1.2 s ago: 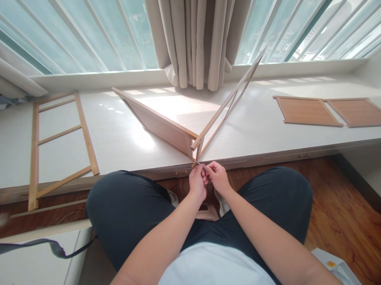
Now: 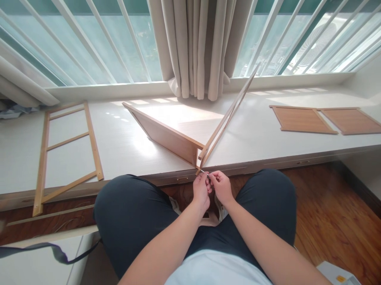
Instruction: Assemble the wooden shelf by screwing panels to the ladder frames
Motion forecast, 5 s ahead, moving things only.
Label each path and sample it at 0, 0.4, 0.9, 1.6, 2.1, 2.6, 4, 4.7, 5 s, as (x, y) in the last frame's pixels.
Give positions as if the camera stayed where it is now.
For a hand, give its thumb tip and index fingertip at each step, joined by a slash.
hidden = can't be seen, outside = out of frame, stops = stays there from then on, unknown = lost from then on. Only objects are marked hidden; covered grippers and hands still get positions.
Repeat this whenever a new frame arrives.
small screwdriver: (206, 173) (207, 177) (223, 159) (222, 158) (221, 156) (220, 158) (219, 156) (219, 158) (221, 160)
left hand: (209, 171)/(207, 175) (208, 174)/(208, 174) (212, 175)/(216, 178) (204, 172)/(200, 163) stops
right hand: (208, 174)/(210, 178) (210, 177)/(212, 182) (228, 157)/(230, 166) (225, 154)/(228, 164) (225, 154)/(227, 163) (224, 160)/(224, 165) (223, 158)/(223, 163) (222, 163)/(220, 164) (224, 162)/(223, 163)

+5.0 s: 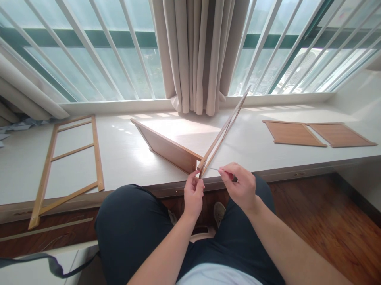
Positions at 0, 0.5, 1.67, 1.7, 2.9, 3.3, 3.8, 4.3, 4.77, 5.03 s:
small screwdriver: (218, 170) (210, 184) (207, 185) (207, 185) (206, 184) (207, 185) (207, 184) (206, 185) (207, 185) (209, 183)
left hand: (202, 178)/(199, 172) (193, 179)/(194, 179) (195, 185)/(196, 183) stops
right hand: (221, 172)/(221, 173) (213, 181)/(216, 189) (209, 184)/(209, 188) (209, 184)/(209, 188) (208, 183)/(211, 189) (208, 183)/(211, 189) (208, 183)/(210, 188) (208, 183)/(211, 189) stops

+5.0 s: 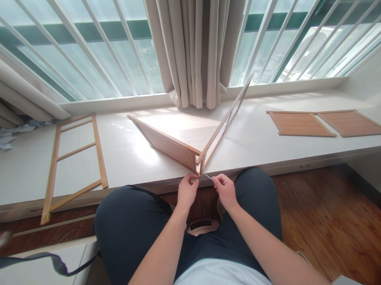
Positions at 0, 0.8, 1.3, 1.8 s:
small screwdriver: (210, 178) (215, 163) stops
left hand: (196, 180)/(196, 178) (201, 178)/(198, 169) stops
right hand: (212, 177)/(215, 183) (219, 163)/(220, 169) stops

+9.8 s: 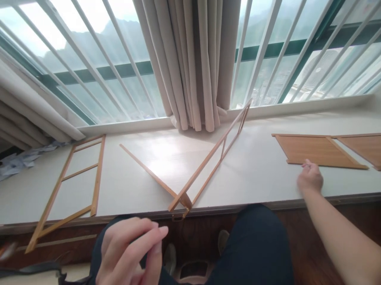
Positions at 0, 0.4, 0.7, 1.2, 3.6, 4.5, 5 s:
wooden ladder frame with attached panel: (199, 170) (200, 167) (192, 164) (183, 161) (163, 175) stops
small screwdriver: (304, 165) (295, 164) (296, 166) (293, 165) hidden hidden hidden
wooden shelf panel: (316, 150) (316, 150) (316, 150) (316, 150) hidden (179, 168) (176, 174)
left hand: (162, 230)/(174, 217) (177, 200)/(180, 195) (147, 197)/(151, 198) (132, 178)/(138, 170) (157, 239)/(163, 241) (157, 245)/(165, 246) (157, 244)/(165, 245)
right hand: (306, 167)/(301, 164) (296, 166)/(299, 166) stops

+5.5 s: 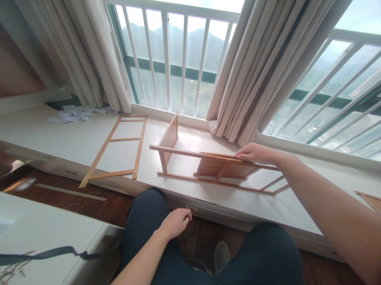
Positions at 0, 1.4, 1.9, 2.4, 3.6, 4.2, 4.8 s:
left hand: (186, 219)/(191, 223) (172, 221)/(179, 222) (72, 251)/(81, 241) (15, 277)/(31, 263) (40, 253)/(40, 252) (39, 251)/(40, 252) (36, 252)/(39, 251)

